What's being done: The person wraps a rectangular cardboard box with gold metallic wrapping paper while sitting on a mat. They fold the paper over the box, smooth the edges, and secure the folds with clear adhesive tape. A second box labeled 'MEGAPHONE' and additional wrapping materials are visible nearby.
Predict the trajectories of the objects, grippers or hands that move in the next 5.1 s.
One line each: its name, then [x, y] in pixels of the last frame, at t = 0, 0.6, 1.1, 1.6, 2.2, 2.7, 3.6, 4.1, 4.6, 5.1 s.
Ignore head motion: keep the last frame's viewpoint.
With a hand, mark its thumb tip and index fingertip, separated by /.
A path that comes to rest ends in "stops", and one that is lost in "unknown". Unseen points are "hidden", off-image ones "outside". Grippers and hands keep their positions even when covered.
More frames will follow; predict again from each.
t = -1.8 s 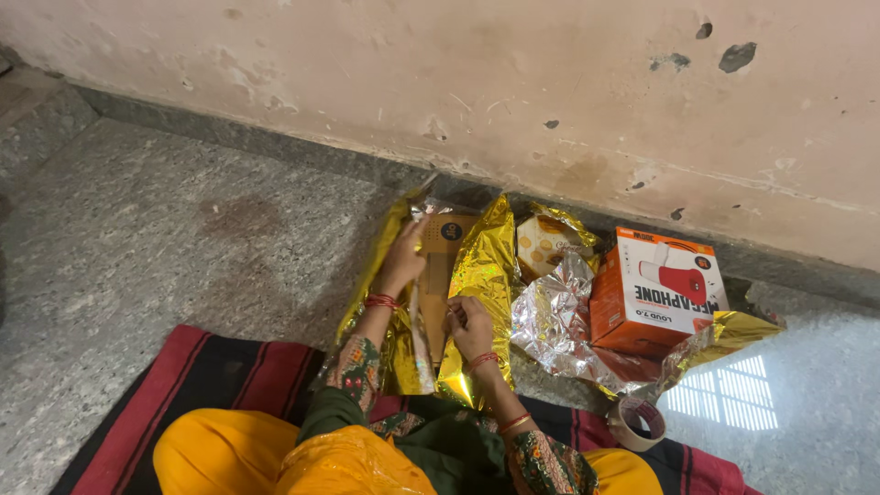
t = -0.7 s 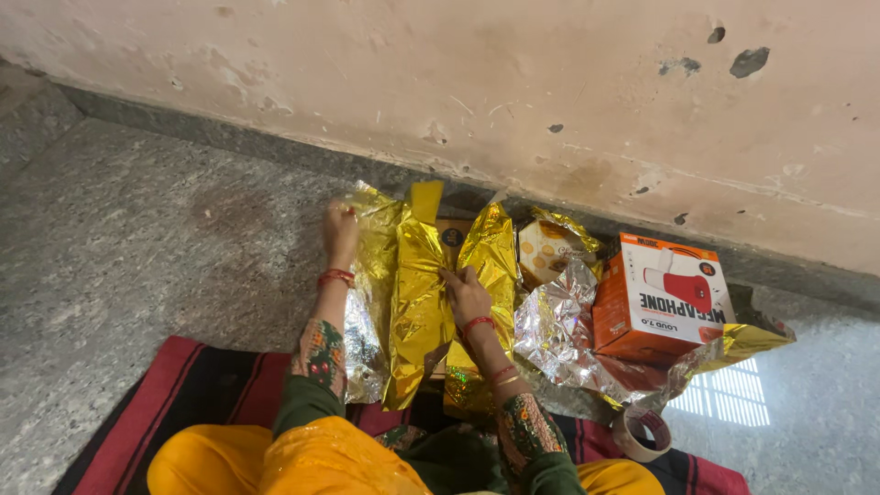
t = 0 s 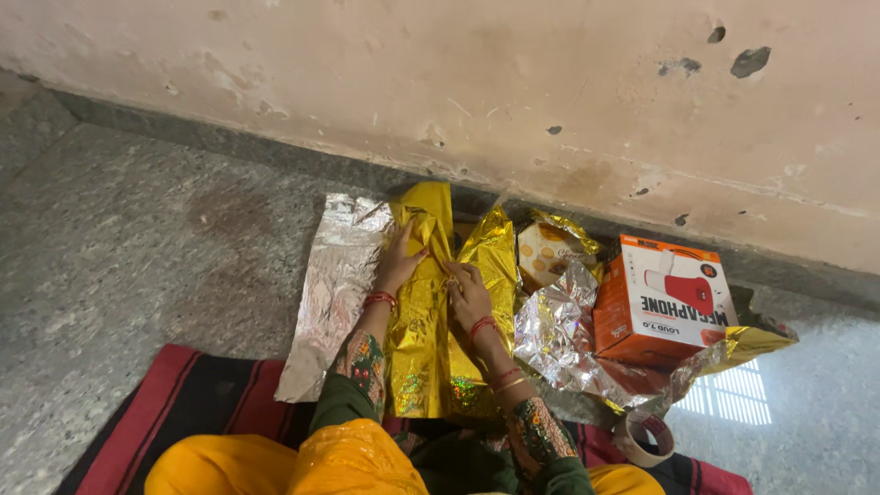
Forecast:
left hand: [428, 250]/[410, 218] [437, 254]/[425, 224] [455, 274]/[460, 248] [469, 300]/[470, 271] [476, 325]/[478, 291] [476, 331]/[479, 290] [447, 327]/[466, 307] [432, 366]/[412, 324] [434, 379]/[437, 334] [437, 424]/[453, 360]
right hand: [450, 284]/[446, 263] [456, 270]/[455, 244] [464, 274]/[466, 236] [455, 236]/[461, 208] [445, 223]/[442, 204] [474, 209]/[464, 191] [484, 341]/[486, 311] [498, 361]/[517, 339] [485, 362]/[504, 344] [471, 359]/[496, 322]

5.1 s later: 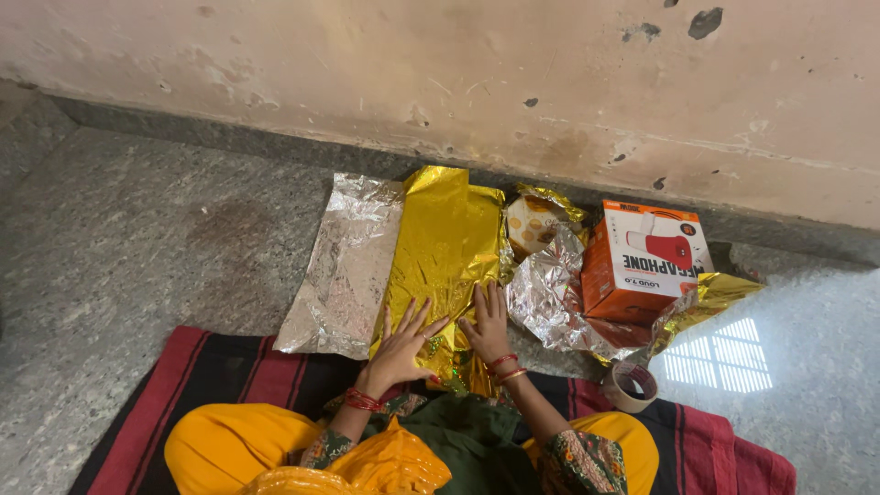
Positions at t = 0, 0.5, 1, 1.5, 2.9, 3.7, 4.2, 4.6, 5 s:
brown cardboard box: hidden hidden hidden [485, 237] [470, 248] [446, 231] [427, 272] [413, 278] [424, 275]
gold wrapping paper: [444, 275] [444, 273] [444, 274] [486, 254] [472, 271] [471, 269] [455, 286] [443, 285] [451, 285]
left hand: [433, 378]/[445, 319] [396, 318]/[383, 301] [393, 302]/[387, 284] [378, 287]/[382, 253] [378, 284]/[376, 286] [344, 273]/[339, 265] [340, 341]/[338, 336] [330, 370]/[330, 364] [318, 364]/[316, 363]
right hand: [462, 318]/[483, 281] [481, 309]/[496, 291] [484, 302]/[496, 288] [483, 326]/[500, 294] [455, 319]/[478, 321] [489, 302]/[501, 288] [488, 307]/[486, 301] [481, 305]/[479, 299] [485, 299]/[480, 301]

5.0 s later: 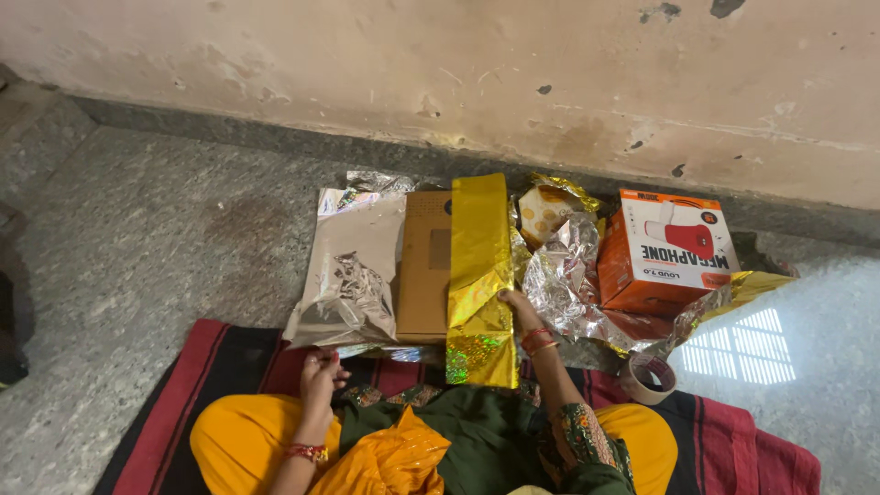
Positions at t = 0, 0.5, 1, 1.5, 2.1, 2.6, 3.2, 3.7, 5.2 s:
silver-backed foil sheet: [374, 183] [374, 183] [374, 183] [374, 183] [374, 183] [374, 183] [374, 183] [374, 183] [348, 276]
left hand: [335, 355]/[333, 353] [317, 314]/[311, 300] [357, 299]/[360, 279] [422, 325]/[437, 307] [451, 336]/[469, 299] [416, 319]/[428, 276] [390, 326]/[390, 272] [475, 317]/[478, 284] [371, 231]/[367, 239]
right hand: [500, 291]/[494, 293] [497, 293]/[518, 269] [465, 313]/[470, 282] [466, 312]/[468, 284] [460, 333]/[461, 294] [462, 337]/[462, 293] [456, 326]/[459, 285] [476, 306]/[474, 281] [473, 308]/[477, 307]

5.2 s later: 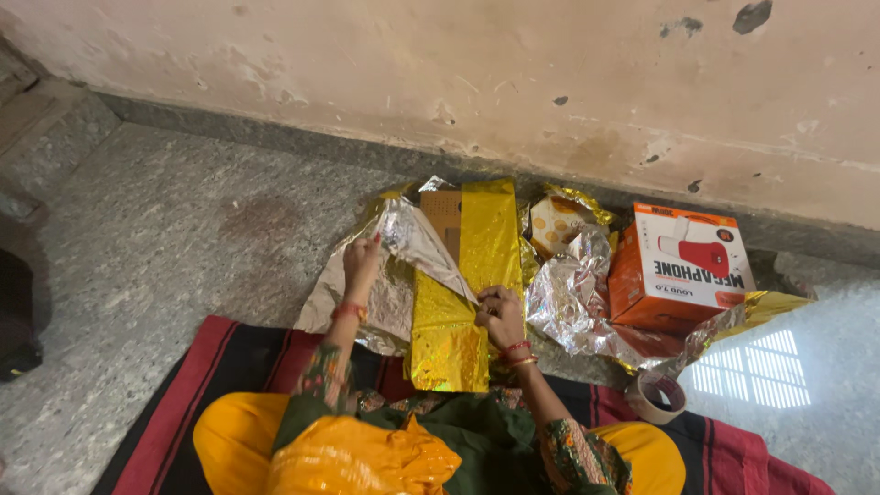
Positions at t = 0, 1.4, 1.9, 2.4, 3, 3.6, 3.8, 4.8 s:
gold wrapping paper: [465, 286] [461, 282] [463, 278] [473, 274] [472, 266] [471, 268] [468, 270] [467, 281]
silver-backed foil sheet: [355, 282] [376, 260] [367, 246] stops
left hand: [381, 237]/[377, 244] [362, 176]/[348, 181] [407, 217]/[397, 225] [431, 158]/[433, 161] [492, 192]/[490, 184] [437, 238]/[443, 227] [448, 281]/[456, 252] [487, 297]/[489, 260]

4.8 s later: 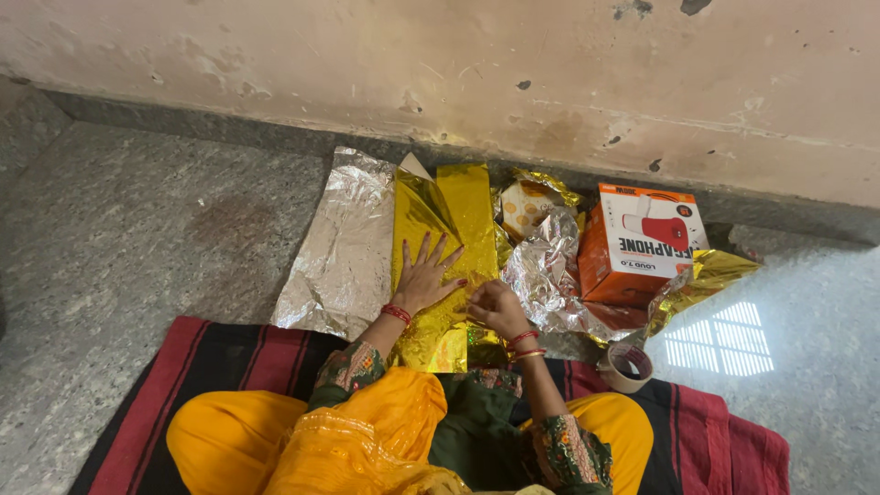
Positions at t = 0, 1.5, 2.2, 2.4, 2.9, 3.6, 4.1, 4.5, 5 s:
gold wrapping paper: [443, 268] [446, 264] [440, 254] [441, 248] [441, 244] [442, 268] [441, 264] stops
left hand: [463, 282]/[463, 246] [462, 279]/[460, 245] [459, 254]/[452, 222] [458, 241]/[453, 211] [458, 242]/[453, 213] [473, 275]/[470, 240] [470, 279]/[465, 246] [469, 274]/[461, 245] [473, 276]/[471, 244]
right hand: [468, 310]/[475, 303] [494, 298]/[497, 300] [495, 286]/[495, 282] [500, 278]/[494, 271] [497, 289]/[495, 277] [482, 311]/[491, 299] [460, 257]/[467, 231] [424, 197]/[420, 173] [448, 172]/[439, 151]

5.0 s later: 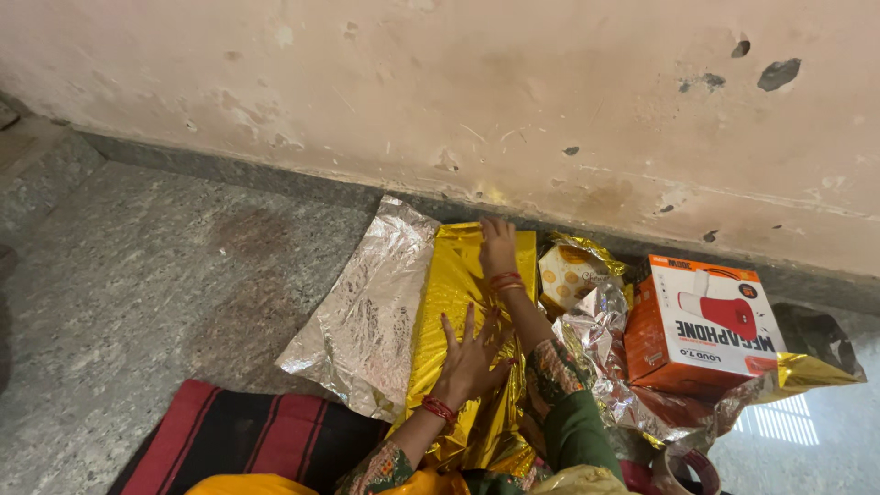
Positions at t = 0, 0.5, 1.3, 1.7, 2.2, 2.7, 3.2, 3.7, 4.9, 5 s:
gold wrapping paper: [470, 337] [473, 325] [470, 329] [478, 329] [476, 332] [477, 336] [476, 338] [477, 341] [480, 352] [478, 351]
left hand: [512, 361]/[510, 324] [485, 365]/[489, 320] [505, 359]/[500, 320] [503, 368]/[499, 322] [505, 368]/[497, 320] [516, 357]/[516, 319] [511, 358]/[501, 312] [504, 350]/[509, 321] [503, 365]/[504, 328] [502, 365]/[503, 327]
right hand: [485, 239]/[477, 217] [447, 222]/[443, 214] [451, 221]/[449, 207] [448, 227]/[439, 225] [462, 224]/[458, 218] [468, 258]/[459, 239] [516, 338]/[513, 310] [515, 421]/[524, 378] [526, 401]/[535, 382] [526, 400]/[533, 378]

